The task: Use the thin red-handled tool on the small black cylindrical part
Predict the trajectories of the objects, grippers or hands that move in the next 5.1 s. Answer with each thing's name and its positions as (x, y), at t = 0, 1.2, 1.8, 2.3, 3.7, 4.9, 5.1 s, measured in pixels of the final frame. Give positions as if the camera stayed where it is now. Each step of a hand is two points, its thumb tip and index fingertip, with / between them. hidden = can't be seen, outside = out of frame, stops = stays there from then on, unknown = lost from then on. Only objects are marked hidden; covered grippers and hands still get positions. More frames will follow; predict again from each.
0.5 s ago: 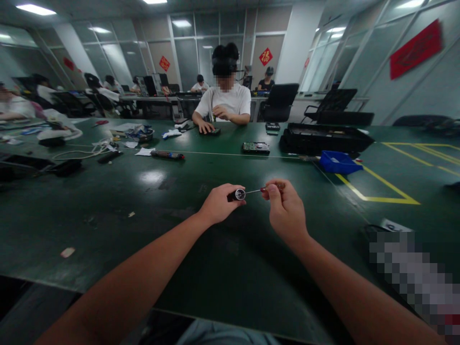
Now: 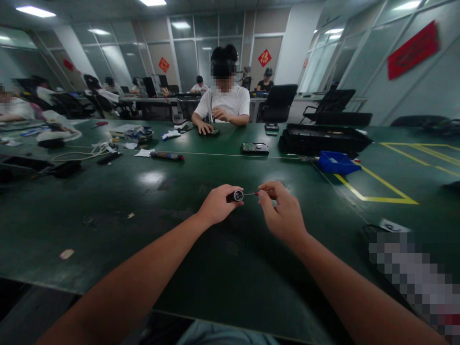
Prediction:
thin red-handled screwdriver: (257, 194) (260, 190) (255, 194) (266, 188) (256, 196) stops
right hand: (261, 191)/(258, 189) (266, 184)/(262, 186) (260, 190)/(255, 193) (278, 178)/(271, 183) (258, 192)/(254, 194) (266, 186)/(262, 189) (263, 188)/(259, 190)

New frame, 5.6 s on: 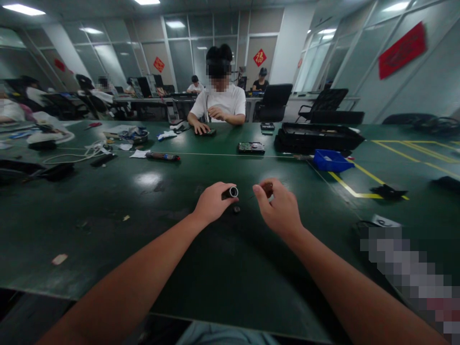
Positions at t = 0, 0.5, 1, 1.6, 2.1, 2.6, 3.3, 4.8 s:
small black cylinder with silver rim: (230, 193) (225, 186) (231, 192) (235, 200) (236, 203) (236, 202) (229, 192) (230, 193)
thin red-handled screwdriver: (267, 190) (261, 196) (255, 202) (255, 198) (254, 197) (254, 197) (259, 194) (255, 192)
small round metal insert: (236, 210) (238, 205) (240, 199) (240, 199) hidden hidden (232, 192) (233, 193)
left hand: (237, 198)/(237, 187) (233, 190)/(231, 180) (236, 197)/(238, 186) (242, 204)/(247, 194) (240, 206)/(248, 197) (241, 207)/(247, 198) (236, 197)/(237, 187) (238, 200)/(239, 188)
right hand: (256, 185)/(257, 189) (236, 207)/(239, 208) (242, 200)/(237, 198) (244, 197)/(244, 189) (244, 200)/(245, 195) (244, 200)/(244, 194) (247, 193)/(249, 198) (253, 192)/(249, 187)

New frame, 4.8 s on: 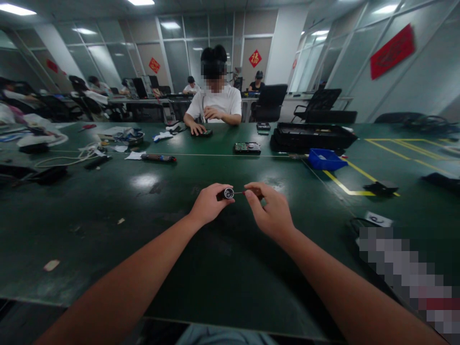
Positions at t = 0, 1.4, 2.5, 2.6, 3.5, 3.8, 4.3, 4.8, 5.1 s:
thin red-handled screwdriver: (249, 192) (249, 192) (257, 189) (259, 187) (248, 194) (248, 194) (250, 191) (258, 186) (253, 189)
right hand: (247, 192)/(244, 187) (247, 188)/(256, 198) (266, 177)/(259, 183) (269, 176)/(262, 182) (246, 189)/(257, 199) (246, 191)/(249, 193) (254, 187)/(251, 183) (267, 178)/(260, 181) (257, 182)/(254, 185)

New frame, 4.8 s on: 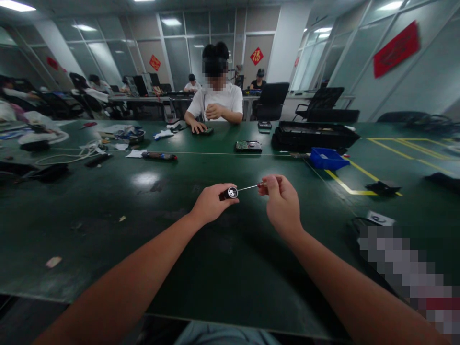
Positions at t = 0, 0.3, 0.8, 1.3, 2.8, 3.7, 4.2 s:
thin red-handled screwdriver: (259, 185) (254, 188) (250, 191) (254, 187) (251, 191) (250, 192) (256, 186)
right hand: (269, 177)/(262, 180) (259, 180)/(256, 184) (251, 188)/(248, 186) (262, 179)/(256, 182) (251, 185)/(256, 194) (253, 188)/(248, 184) (266, 177)/(259, 181)

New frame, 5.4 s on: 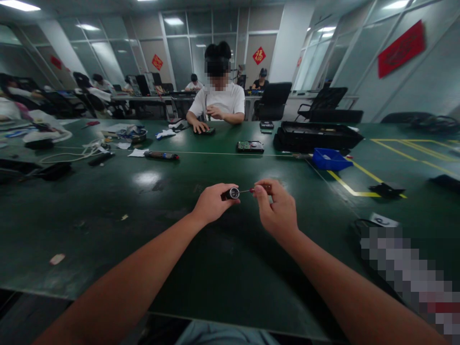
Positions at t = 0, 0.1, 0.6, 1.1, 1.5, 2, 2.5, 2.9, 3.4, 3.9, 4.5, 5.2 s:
thin red-handled screwdriver: (252, 191) (250, 193) (257, 186) (262, 186) (258, 187) (258, 187) (253, 191) (254, 188) (261, 186) (255, 190) (254, 189) (258, 187)
right hand: (257, 186)/(255, 187) (251, 188)/(255, 192) (264, 181)/(259, 181) (272, 176)/(266, 180) (266, 180)/(261, 183) (265, 180)/(260, 182) (255, 191)/(253, 186) (261, 183)/(256, 184) (271, 177)/(264, 181) (260, 184)/(256, 186) (255, 184)/(259, 190) (268, 177)/(261, 181)

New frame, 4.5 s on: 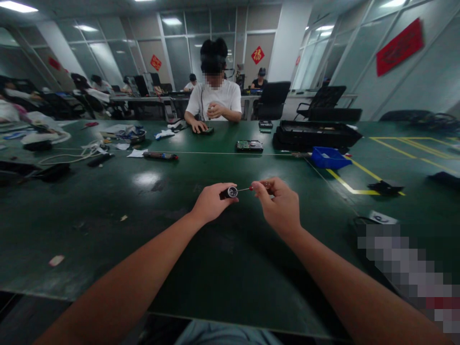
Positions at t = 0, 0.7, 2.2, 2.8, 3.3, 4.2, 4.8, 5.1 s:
thin red-handled screwdriver: (252, 188) (257, 186) (252, 188) (257, 186) (261, 184) (258, 187) (260, 189) (252, 204)
small round metal insert: (233, 192) (233, 194) (232, 192) (233, 193) (231, 193) (235, 197) (247, 208) (247, 208)
right hand: (254, 183)/(257, 189) (267, 176)/(260, 180) (255, 183)/(256, 186) (264, 177)/(260, 181) (266, 177)/(261, 180) (264, 179)/(259, 184) (257, 189)/(254, 190) (247, 213)/(246, 210)

